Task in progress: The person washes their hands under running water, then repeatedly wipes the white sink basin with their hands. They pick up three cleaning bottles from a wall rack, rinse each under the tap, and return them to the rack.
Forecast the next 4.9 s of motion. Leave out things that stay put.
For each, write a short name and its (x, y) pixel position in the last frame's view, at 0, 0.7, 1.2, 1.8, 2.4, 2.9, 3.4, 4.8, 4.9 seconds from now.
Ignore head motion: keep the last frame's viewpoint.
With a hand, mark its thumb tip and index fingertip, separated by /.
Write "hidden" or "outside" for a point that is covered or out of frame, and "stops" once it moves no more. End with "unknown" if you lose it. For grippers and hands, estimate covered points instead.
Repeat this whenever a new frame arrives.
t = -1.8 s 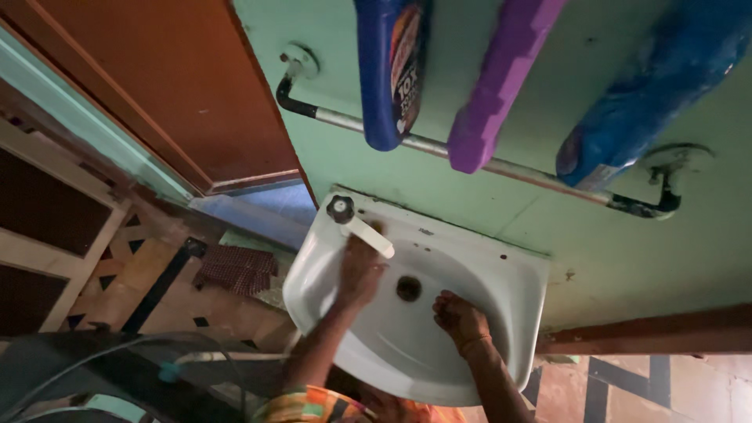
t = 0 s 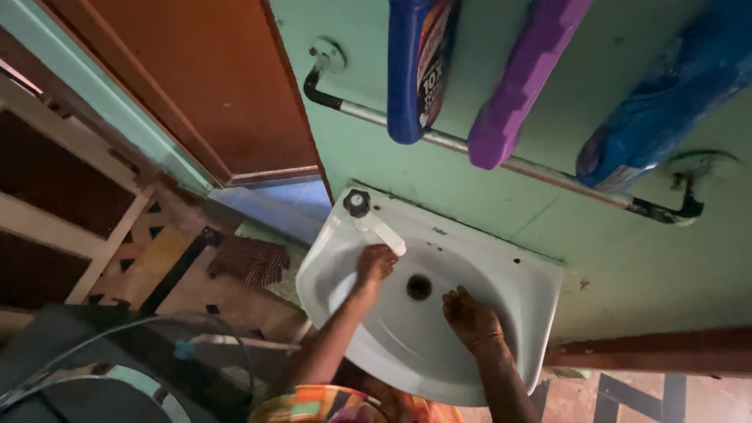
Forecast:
light blue cleaner bottle: (670, 103) (670, 103) (670, 103) (670, 103) (670, 103) (670, 103) (670, 103) (407, 285) (391, 291)
left hand: (399, 243)/(400, 246) (429, 283)/(422, 232) (435, 289)/(442, 242) (354, 260)/(358, 225) (357, 268)/(369, 229) (352, 272)/(366, 226) (353, 275)/(365, 227) (343, 268)/(357, 227) (352, 278)/(359, 229)
right hand: (462, 289)/(459, 289) (460, 289)/(459, 291) (463, 292)/(458, 289) (407, 260)/(401, 258) (382, 257)/(376, 233) (460, 276)/(441, 241) (476, 306)/(474, 259) (398, 308)/(417, 278) (391, 306)/(403, 274)

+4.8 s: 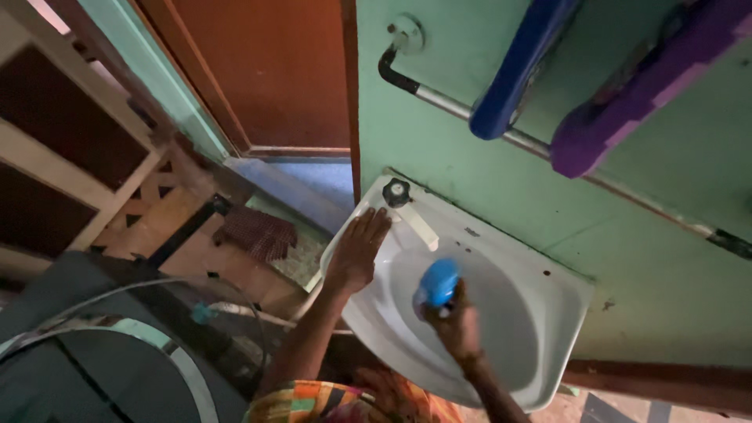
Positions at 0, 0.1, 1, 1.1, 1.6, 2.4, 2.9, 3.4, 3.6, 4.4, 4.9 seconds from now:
light blue cleaner bottle: (439, 284) (419, 287) (404, 254) (410, 257) (419, 259) (416, 258) (414, 266) (409, 259) (409, 264) (405, 266) (396, 248)
left hand: (368, 258)/(388, 218) (376, 269)/(390, 221) (409, 262)/(401, 240) (411, 264)/(402, 242) (421, 270)/(410, 242) (420, 279)/(412, 247) (425, 280)/(419, 254) (426, 278)/(420, 257) (420, 281)/(418, 251) (419, 275)/(416, 254) (419, 268)/(407, 246)
right hand: (422, 305)/(444, 277) (412, 302)/(429, 271) (431, 260)/(424, 245) (427, 270)/(433, 252) (430, 302)/(433, 267) (421, 278)/(429, 257) (426, 289)/(436, 265) (426, 282)/(434, 261) (422, 282)/(427, 256) (422, 288)/(419, 260) (433, 294)/(424, 258)

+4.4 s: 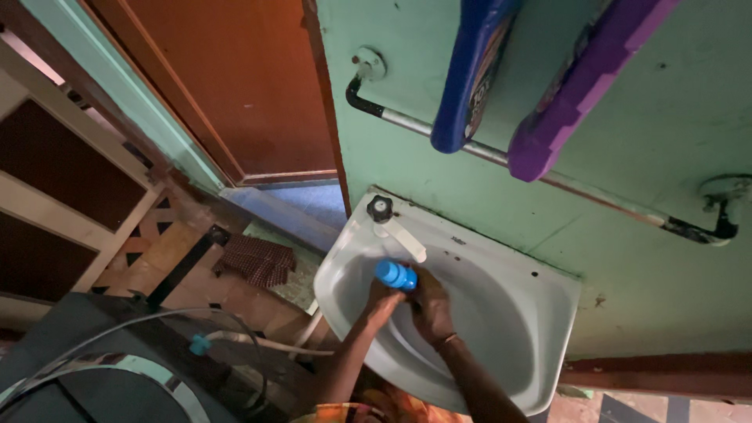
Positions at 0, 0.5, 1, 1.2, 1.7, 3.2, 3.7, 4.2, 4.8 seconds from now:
light blue cleaner bottle: (398, 277) (389, 261) (401, 276) (405, 273) (416, 267) (440, 264) (450, 269) (656, 289) outside
left hand: (411, 285)/(407, 265) (410, 278)/(397, 258) (416, 290)/(408, 264) (414, 293)/(409, 264) (419, 288)/(418, 277) (424, 287)/(420, 264) (416, 287)/(417, 258) (412, 298)/(421, 263) (411, 301)/(419, 264)
right hand: (413, 298)/(407, 270) (425, 302)/(412, 267) (417, 297)/(417, 265) (419, 302)/(418, 270) (420, 287)/(428, 267) (429, 287)/(438, 261) (433, 285)/(440, 270) (572, 290)/(631, 283) (703, 204)/outside

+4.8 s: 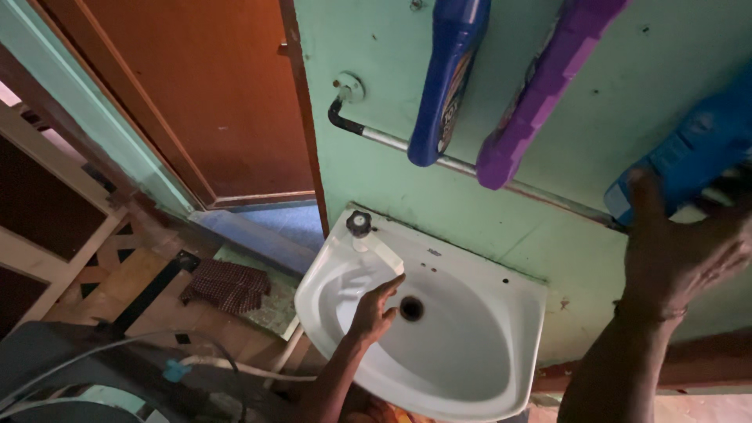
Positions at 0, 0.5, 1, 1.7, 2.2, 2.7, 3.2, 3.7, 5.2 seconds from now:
light blue cleaner bottle: (687, 155) (674, 168) stops
purple cleaner bottle: (548, 88) (553, 74) (474, 293) (412, 283) (412, 276) (411, 278) (414, 276) (421, 296) (443, 284)
left hand: (396, 312)/(402, 275) (396, 311)/(396, 272) (407, 305)/(398, 272) (399, 297)/(392, 280) (395, 311)/(386, 298) (410, 312)/(395, 296) (410, 326)/(391, 268) (411, 314)/(411, 294) (395, 303)/(394, 283)
right hand: (645, 204)/(712, 193) (483, 123)/(578, 72) (452, 338)/(461, 316) (406, 308)/(408, 297) (414, 302)/(418, 290) (418, 297)/(420, 286) (418, 301)/(418, 292) (424, 298)/(431, 284) (441, 290)/(446, 282)

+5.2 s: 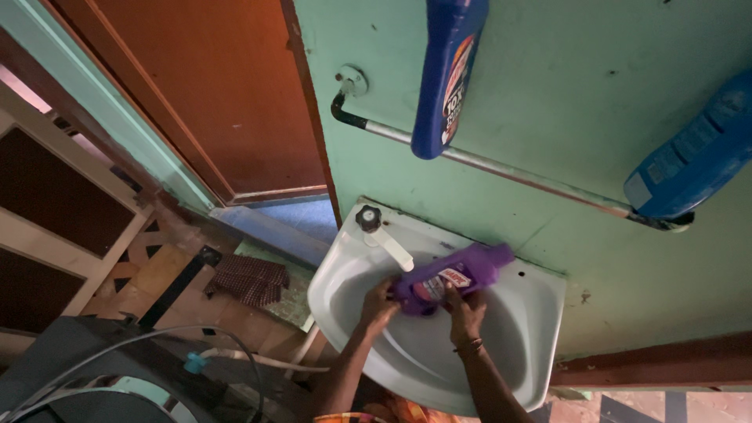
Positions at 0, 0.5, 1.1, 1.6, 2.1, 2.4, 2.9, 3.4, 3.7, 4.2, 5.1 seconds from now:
purple cleaner bottle: (451, 278) (455, 262) (432, 269) (425, 274) (429, 280) (439, 285) (677, 139) (643, 70) (624, 83) stops
dark blue bottle with red cap: (447, 73) (447, 73) (447, 73) (447, 73) (447, 73) (447, 73) (447, 73) (447, 73) (447, 73) (447, 73) (442, 307)
left hand: (403, 298)/(402, 278) (400, 289)/(406, 278) (414, 306)/(409, 273) (421, 319)/(417, 315) (409, 310)/(410, 282) (410, 315)/(407, 280) (405, 321)/(406, 285) (405, 320)/(407, 283) (404, 318)/(405, 282) (397, 307)/(402, 281) (405, 302)/(410, 286)
right hand: (449, 285)/(454, 276) (432, 294)/(446, 271) (417, 303)/(445, 272) (421, 299)/(445, 272) (430, 302)/(440, 281) (440, 308)/(454, 289) (622, 190)/(691, 180) (579, 142)/(671, 104) (545, 143)/(673, 141) (385, 101)/(489, 33) (437, 321)/(441, 309)

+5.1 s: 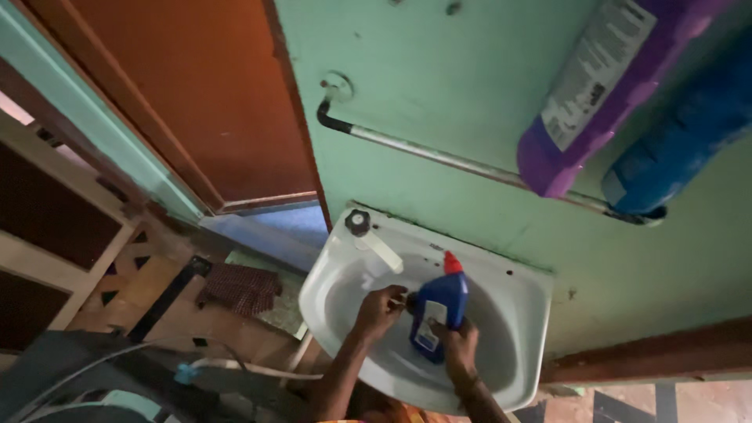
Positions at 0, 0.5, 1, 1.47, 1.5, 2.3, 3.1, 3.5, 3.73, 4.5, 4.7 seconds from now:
dark blue bottle with red cap: (438, 310) (412, 297) (402, 288) (405, 287) (404, 287) (402, 281) (410, 281) (411, 283) (400, 286) (409, 283) (410, 285)
left hand: (401, 306)/(406, 290) (401, 306)/(392, 286) (392, 295)/(382, 280) (398, 299)/(385, 271) (397, 298)/(385, 272) (392, 296)/(379, 271) (414, 326)/(404, 295) (400, 309)/(400, 290) (396, 297)/(385, 272) (410, 322)/(384, 270) (405, 321)/(401, 286)
right hand: (434, 324)/(438, 312) (416, 305)/(417, 297) (418, 315)/(416, 307) (420, 315)/(412, 310) (420, 313)/(411, 307) (422, 314)/(418, 296) (427, 315)/(416, 304) (420, 309)/(422, 299) (424, 307)/(421, 299) (425, 311)/(417, 311) (423, 313)/(414, 307)

